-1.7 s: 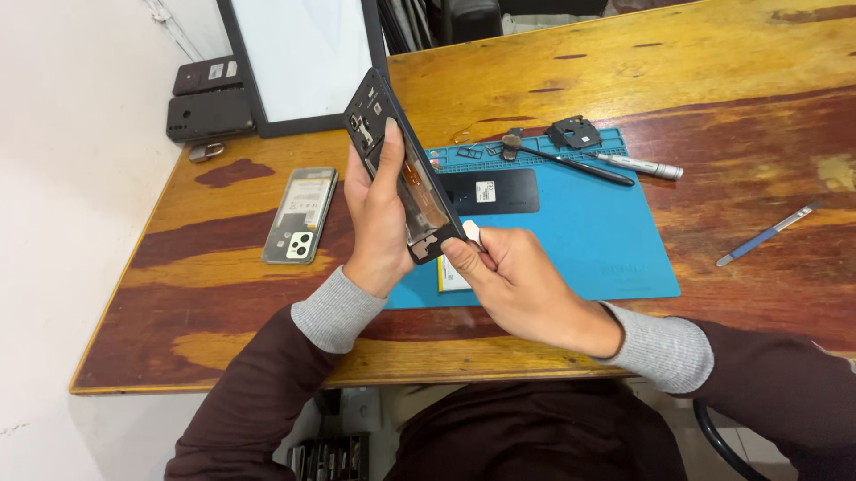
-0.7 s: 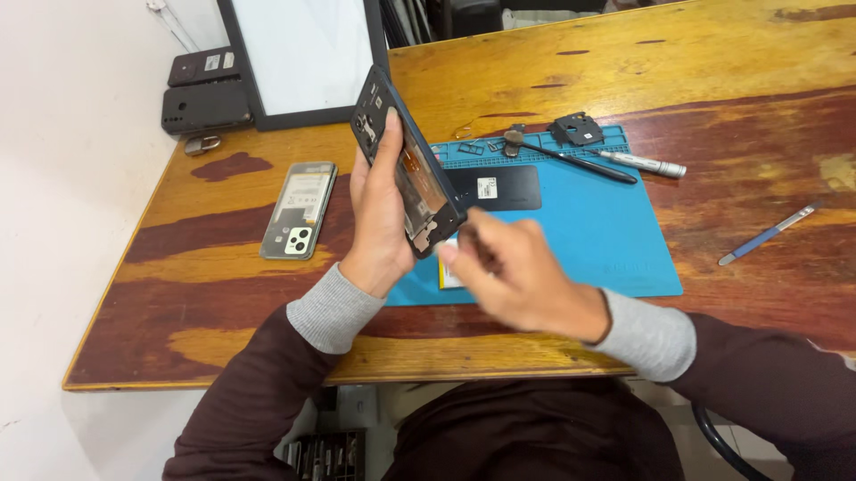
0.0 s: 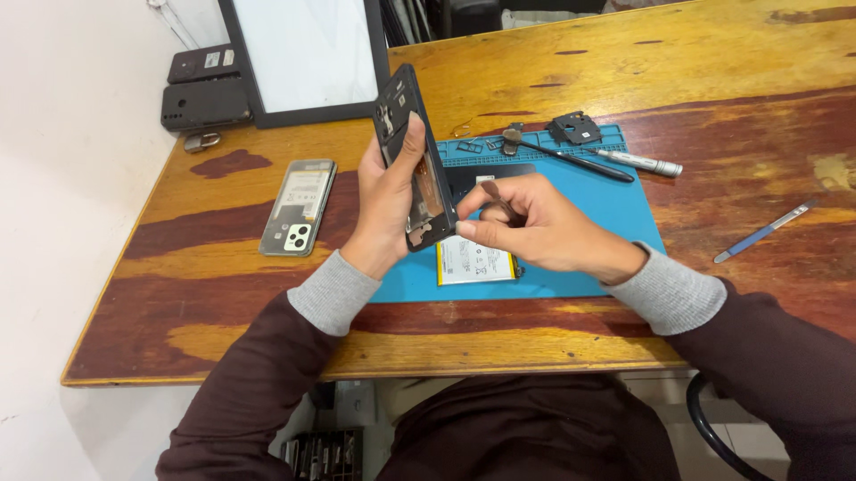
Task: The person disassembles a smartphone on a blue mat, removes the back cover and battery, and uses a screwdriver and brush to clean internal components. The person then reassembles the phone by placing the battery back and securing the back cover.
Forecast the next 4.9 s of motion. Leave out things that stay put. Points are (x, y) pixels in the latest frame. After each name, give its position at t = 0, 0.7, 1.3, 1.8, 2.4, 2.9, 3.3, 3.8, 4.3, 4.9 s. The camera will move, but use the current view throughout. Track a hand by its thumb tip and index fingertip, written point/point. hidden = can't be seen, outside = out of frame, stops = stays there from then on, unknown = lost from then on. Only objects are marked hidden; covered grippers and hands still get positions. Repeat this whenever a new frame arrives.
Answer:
opened black smartphone body: (419, 158) (403, 162) (394, 162) (363, 155) (345, 166) (352, 188) (345, 224) (319, 250) stops
metal pry tool: (503, 204) (507, 194) (501, 207) (498, 215) (492, 222) (499, 205) (482, 197) (534, 133) (538, 136) (543, 135)
left hand: (411, 123)/(423, 129) (426, 135)/(408, 106) (417, 134)/(393, 112) (382, 125)/(352, 101) (393, 109)/(359, 107) (406, 163)/(337, 126) (409, 183)/(354, 197) (449, 209)/(434, 153) (438, 216)/(438, 174) (441, 216)/(448, 167)
right hand: (465, 230)/(462, 230) (472, 227)/(458, 174) (467, 228)/(457, 211) (482, 248)/(479, 238) (481, 250)/(480, 239) (488, 225)/(495, 217) (470, 207)/(468, 197) (539, 145)/(539, 137) stops

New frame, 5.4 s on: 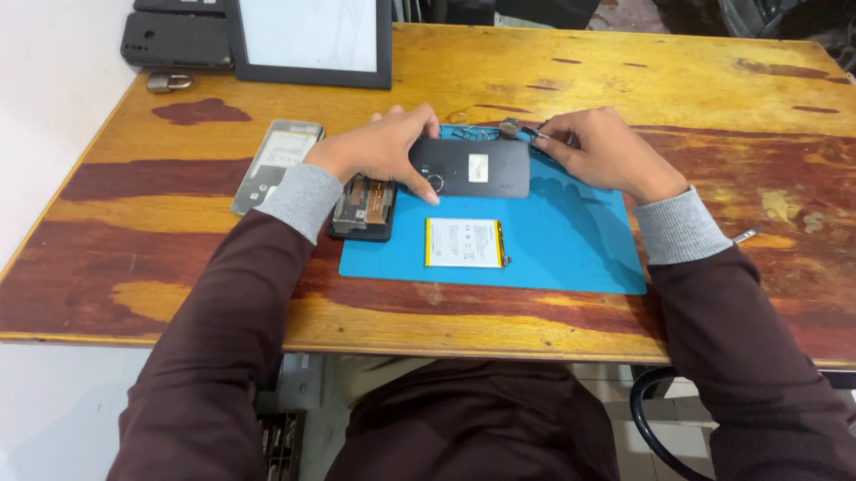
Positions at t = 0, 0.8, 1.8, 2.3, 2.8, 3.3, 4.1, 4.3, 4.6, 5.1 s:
black phone back cover: (468, 168) (437, 113) (405, 111) stops
metal pry tool: (543, 136) hidden hidden (531, 184) stops
left hand: (430, 203)/(431, 138) (411, 116)/(408, 95) (381, 112)/(378, 95) stops
right hand: (540, 142)/(537, 134) (511, 178)/(495, 157) (469, 196)/(470, 190) (465, 138)/(463, 136) (464, 146)/(463, 145) (468, 135)/(462, 134) (434, 193)/(430, 187) (439, 191)/(437, 188) (468, 137)/(464, 132) (468, 140)/(462, 137)

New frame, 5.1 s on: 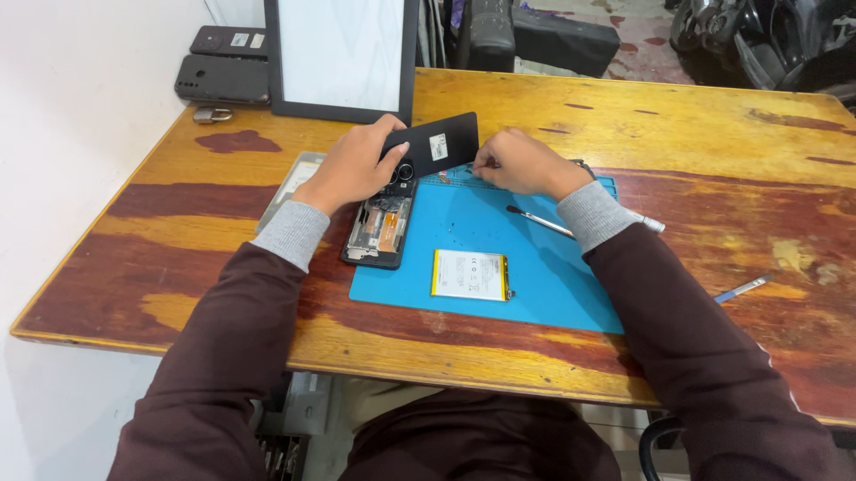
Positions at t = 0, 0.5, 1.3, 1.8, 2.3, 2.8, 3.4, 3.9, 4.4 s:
right hand: (483, 174)/(478, 171) (449, 217)/(447, 211) (454, 214)/(453, 208) (482, 176)/(478, 172) (465, 199)/(460, 197) (466, 212)/(462, 208) (482, 173)/(478, 170) (452, 226)/(451, 221) (457, 215)/(455, 212)

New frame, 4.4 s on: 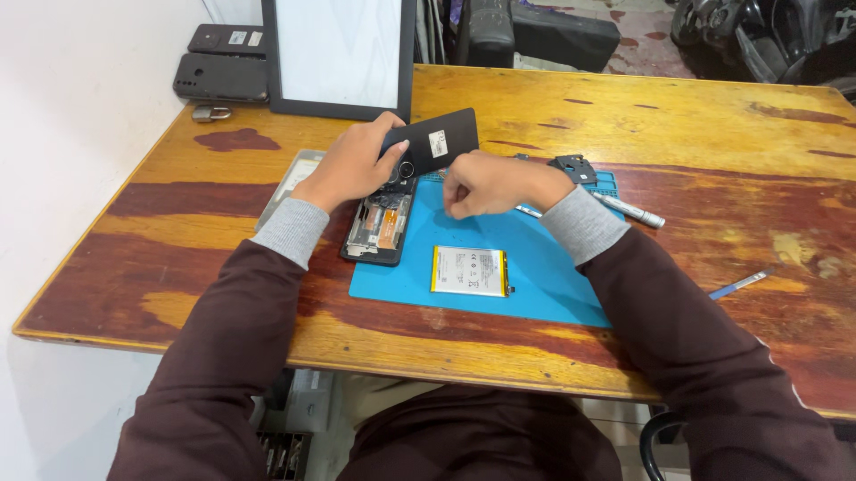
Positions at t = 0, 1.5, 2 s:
right hand: (456, 212)/(454, 209) (460, 206)/(458, 201) (483, 168)/(479, 165)

